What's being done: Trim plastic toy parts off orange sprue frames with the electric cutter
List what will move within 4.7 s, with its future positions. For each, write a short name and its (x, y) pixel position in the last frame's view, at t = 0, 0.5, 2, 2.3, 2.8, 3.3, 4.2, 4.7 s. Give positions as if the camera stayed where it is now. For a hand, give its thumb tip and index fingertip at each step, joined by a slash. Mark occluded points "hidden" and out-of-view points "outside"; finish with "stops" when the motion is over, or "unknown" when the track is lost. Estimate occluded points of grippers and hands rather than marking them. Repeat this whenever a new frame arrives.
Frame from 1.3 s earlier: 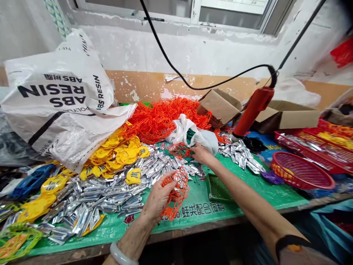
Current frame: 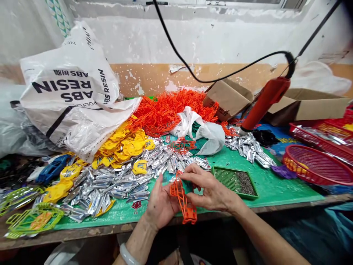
orange plastic lattice frame: (183, 199) (176, 191) (180, 192) (182, 191) (185, 193) (188, 196) (193, 198) (195, 197)
small teal plastic piece: hidden (182, 188) (188, 192) (188, 192) (189, 194) (193, 199) (198, 202) (200, 200)
left hand: (169, 173)/(184, 186) (178, 182)/(179, 178) (182, 185)/(183, 182) (186, 190)/(184, 183) (188, 191)/(186, 185) (199, 200)/(196, 189) (203, 203)/(200, 193) (201, 201)/(198, 189)
right hand: (192, 193)/(176, 181) (195, 198)/(177, 192) (190, 199)/(183, 186) (189, 198)/(185, 185) (188, 202)/(190, 190) (197, 209)/(194, 198) (202, 213)/(199, 197) (202, 208)/(203, 198)

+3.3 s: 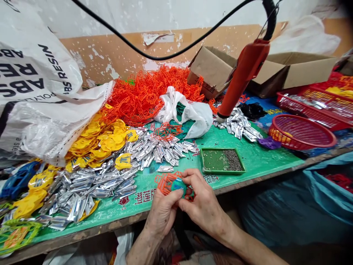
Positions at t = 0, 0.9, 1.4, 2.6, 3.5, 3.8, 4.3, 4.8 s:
orange plastic lattice frame: (174, 186) (178, 188) (181, 186) (181, 183) (187, 182) (191, 187) (193, 185) (194, 185)
small teal plastic piece: (179, 188) (184, 190) (186, 189) (186, 185) (190, 184) (191, 183) (194, 182) (194, 183)
left hand: (185, 188)/(182, 178) (189, 191)/(186, 181) (186, 190)/(184, 177) (180, 189)/(179, 176) (193, 185)/(189, 172) (194, 183)/(190, 171) (197, 182)/(194, 172) (197, 184)/(195, 172)
right hand: (184, 196)/(180, 186) (190, 199)/(185, 185) (189, 195)/(189, 186) (189, 193)/(189, 180) (188, 193)/(192, 187) (206, 179)/(208, 172) (280, 122)/(314, 106) (262, 70)/(251, 63)

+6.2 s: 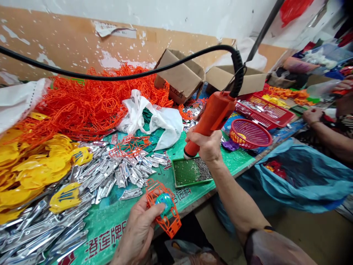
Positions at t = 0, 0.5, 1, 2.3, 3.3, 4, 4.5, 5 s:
red corded electric tool: (209, 124) (205, 127) (204, 128) (203, 129) (204, 128) (221, 131) (178, 156) hidden
left hand: (167, 202)/(164, 192) (167, 201)/(166, 190) (168, 200)/(166, 191) (168, 199)/(166, 189) (168, 198)/(166, 188) (169, 198)/(165, 183) (164, 202)/(161, 199) (165, 205)/(165, 205)
right hand: (188, 133)/(192, 135) (183, 137)/(187, 137) (182, 138)/(187, 137) (180, 140)/(185, 138) (180, 140)/(186, 139) (200, 145)/(201, 129) (193, 164)/(192, 143) (188, 180)/(187, 149)

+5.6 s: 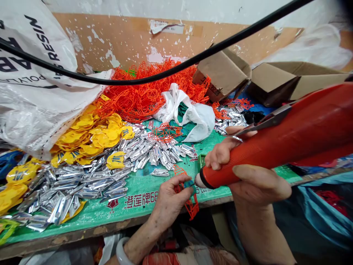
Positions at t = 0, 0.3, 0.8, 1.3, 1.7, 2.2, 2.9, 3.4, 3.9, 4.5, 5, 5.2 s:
orange plastic lattice frame: (187, 192) (187, 190) (188, 190) (189, 190) (190, 191) (190, 191) (189, 189) (190, 190) (189, 191) (190, 190) (190, 186) (189, 186)
red corded electric tool: (281, 138) (286, 137) (285, 141) (284, 142) (285, 143) (285, 146) (285, 149) (288, 150) (290, 158) (314, 144) (259, 122) (254, 125)
left hand: (193, 189)/(193, 181) (193, 185)/(172, 162) (195, 186)/(189, 170) (195, 186)/(189, 171) (195, 187)/(191, 173) (196, 186)/(190, 172) (196, 186)/(190, 171) (196, 188)/(190, 172) (195, 189)/(191, 174) (197, 190)/(194, 178) (195, 187)/(193, 182) (194, 186)/(192, 182)
right hand: (232, 166)/(239, 139) (240, 164)/(245, 129) (232, 162)/(237, 131) (234, 163)/(239, 132) (232, 165)/(239, 148) (230, 165)/(242, 146) (233, 166)/(240, 137) (231, 168)/(241, 143) (222, 172)/(230, 146) (253, 160)/(266, 143) (226, 129)/(232, 132) (224, 129)/(229, 132)

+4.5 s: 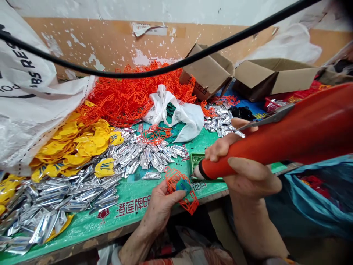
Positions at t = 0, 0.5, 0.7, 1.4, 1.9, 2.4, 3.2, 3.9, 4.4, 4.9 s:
orange plastic lattice frame: (182, 191) (181, 186) (180, 187) (181, 187) (179, 184) (178, 184) (178, 184) (178, 184) stops
small teal plastic piece: (184, 187) (183, 185) (182, 186) (181, 185) (179, 182) stops
red corded electric tool: (279, 137) (240, 118) (236, 122) (230, 122) (229, 122) (273, 119) (262, 136) (267, 140) (268, 146) (269, 146)
left hand: (188, 190)/(185, 178) (186, 187)/(184, 182) (185, 186)/(183, 182) (183, 184)/(181, 179) stops
right hand: (230, 157)/(240, 139) (210, 127)/(217, 129) (209, 128)/(214, 130) (205, 128)/(210, 131) (202, 129)/(209, 130) (231, 141)/(236, 124) (212, 160)/(217, 132) (212, 161)/(216, 141) (208, 167)/(215, 141) (207, 168)/(210, 154)

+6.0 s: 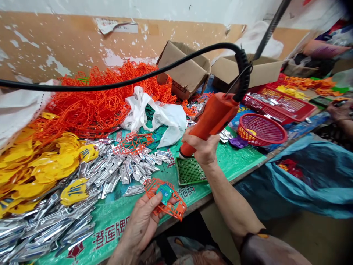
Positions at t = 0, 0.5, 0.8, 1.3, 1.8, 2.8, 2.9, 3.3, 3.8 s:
red corded electric tool: (209, 124) (208, 125) (209, 124) (244, 141) (231, 163) (235, 164) (235, 162) (238, 168) (253, 129)
right hand: (184, 134)/(189, 136) (183, 136)/(188, 136) (182, 134)/(188, 134) (204, 168)/(208, 138) (183, 198)/(191, 158) (181, 197)/(186, 156) (179, 196)/(184, 155) (171, 208)/(174, 167) (205, 153)/(212, 146)

